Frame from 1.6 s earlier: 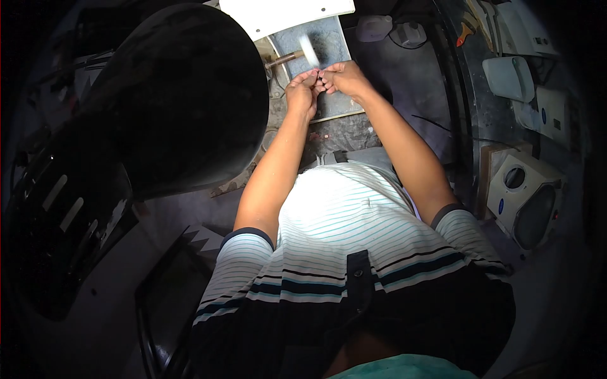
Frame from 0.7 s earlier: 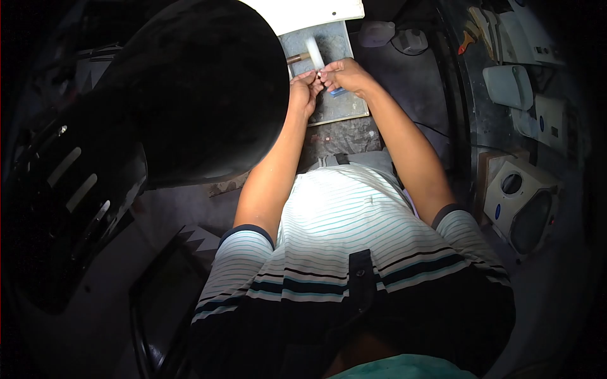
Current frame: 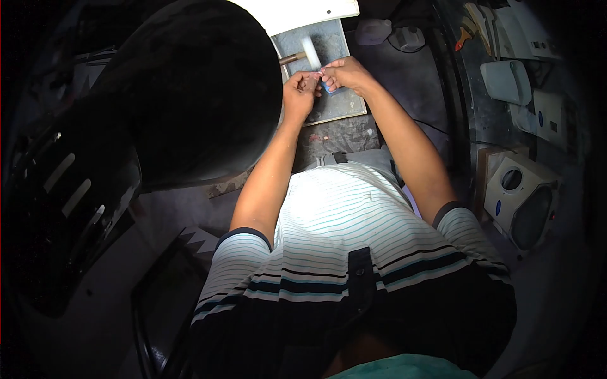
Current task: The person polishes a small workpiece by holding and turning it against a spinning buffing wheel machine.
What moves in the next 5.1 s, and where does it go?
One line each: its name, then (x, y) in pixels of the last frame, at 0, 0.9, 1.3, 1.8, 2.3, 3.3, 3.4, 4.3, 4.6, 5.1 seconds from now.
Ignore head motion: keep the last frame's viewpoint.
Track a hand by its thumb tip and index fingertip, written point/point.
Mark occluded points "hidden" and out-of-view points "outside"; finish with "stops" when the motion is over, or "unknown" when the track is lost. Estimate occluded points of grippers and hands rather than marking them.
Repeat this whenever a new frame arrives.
right hand: (321, 70)/(322, 74) (322, 69)/(322, 69) (322, 68)/(322, 70) (324, 67)/(323, 70) (324, 67)/(323, 69) (323, 69)/(322, 70) (322, 71)/(321, 70) (322, 72)/(320, 72) (327, 81)/(323, 78) (333, 85)/(331, 82)

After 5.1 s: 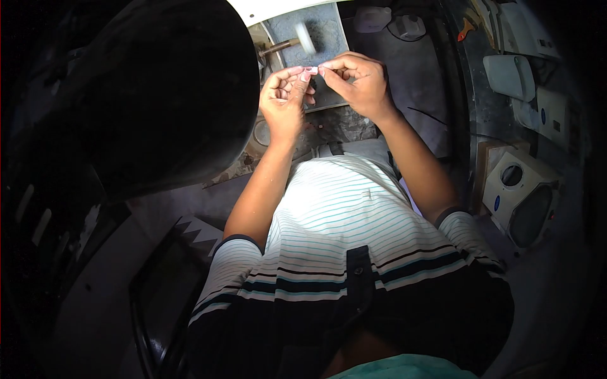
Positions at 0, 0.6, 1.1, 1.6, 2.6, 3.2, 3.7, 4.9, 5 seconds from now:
small pink dental workpiece: (313, 70) (317, 70) (319, 69) (310, 57) (306, 59) (300, 61) (308, 57) stops
left hand: (306, 76)/(304, 72) (315, 76)/(312, 70) (312, 72)/(310, 70) (305, 57)/(308, 60) (299, 56)/(304, 58) (294, 62)/(297, 64) (301, 54)/(303, 56) (302, 57)/(303, 57) (300, 60)/(301, 60)
right hand: (327, 72)/(325, 69) (326, 79)/(327, 74) (321, 75)/(320, 77) (313, 58)/(311, 60) (308, 59)/(308, 61) (305, 65)/(302, 66) (311, 57)/(310, 60) stops

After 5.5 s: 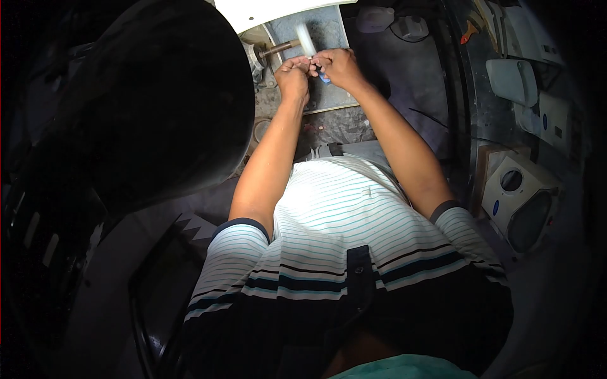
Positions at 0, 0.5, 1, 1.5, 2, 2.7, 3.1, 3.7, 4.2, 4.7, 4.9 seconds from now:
left hand: (305, 59)/(308, 58) (303, 58)/(305, 57) (305, 57)/(308, 56) (306, 58)/(309, 57) (307, 60)/(313, 58) (306, 61)/(310, 58) (305, 58)/(305, 55) (302, 57)/(299, 54) (304, 54)/(307, 51) (307, 55)/(307, 50) (298, 47)/(300, 45)

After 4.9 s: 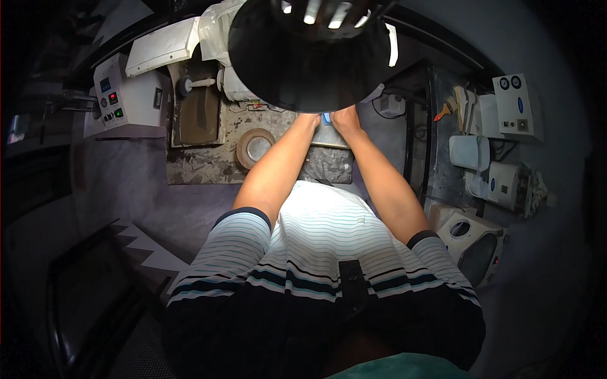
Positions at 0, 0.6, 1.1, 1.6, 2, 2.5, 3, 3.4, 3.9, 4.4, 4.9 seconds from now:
left hand: (322, 85)/(324, 84) (321, 84)/(319, 79) (321, 86)/(322, 83) (316, 83)/(319, 80) (314, 83)/(316, 79) (313, 83)/(316, 79) (309, 85)/(313, 81) unknown
right hand: (332, 100)/(330, 97) (334, 100)/(333, 99) (337, 105)/(335, 104) (334, 101)/(332, 99) (334, 103)/(330, 97) (337, 103)/(333, 99) (336, 102)/(333, 96) (337, 104)/(332, 95) (336, 101)/(330, 87) (338, 97)/(334, 82) (342, 96)/(338, 84)

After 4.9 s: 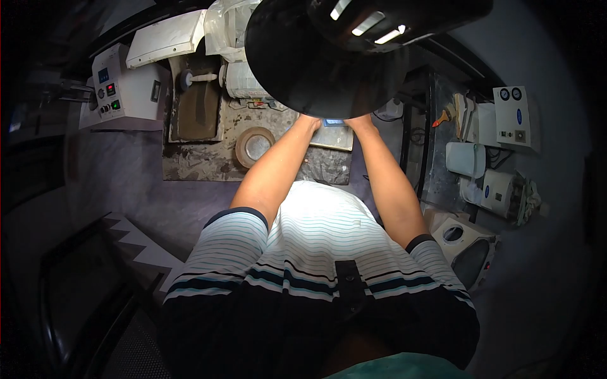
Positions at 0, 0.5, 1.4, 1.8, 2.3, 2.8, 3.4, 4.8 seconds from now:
right hand: (345, 98)/(342, 86) (337, 102)/(334, 92) (341, 101)/(338, 96) (334, 99)/(340, 84) (341, 96)/(338, 92) (341, 96)/(341, 94) (339, 99)/(336, 97) (338, 100)/(336, 99)

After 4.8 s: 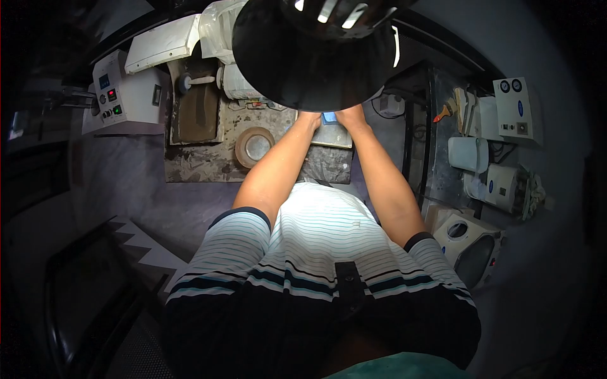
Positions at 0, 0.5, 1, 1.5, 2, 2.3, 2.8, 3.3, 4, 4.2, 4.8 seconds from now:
small pink dental workpiece: hidden hidden hidden hidden hidden (311, 110) (325, 107) (335, 111) (331, 101) (328, 98) (326, 98)
left hand: (324, 88)/(326, 87) (324, 89)/(325, 88) (323, 86)/(323, 81) (322, 89)/(321, 84) (307, 104)/(306, 99) (308, 105)/(306, 99) (325, 107)/(324, 106) (329, 119)/(332, 115) (325, 100)/(330, 102) (322, 96)/(327, 97) (319, 96)/(323, 96)
right hand: (336, 97)/(333, 96) (340, 97)/(336, 94) (334, 99)/(333, 98) (331, 99)/(330, 97) (325, 110)/(322, 106) (324, 109)/(323, 105) (338, 112)/(338, 106) (341, 115)/(338, 111) (334, 101)/(331, 105) (332, 97)/(329, 100) (330, 97)/(329, 100)

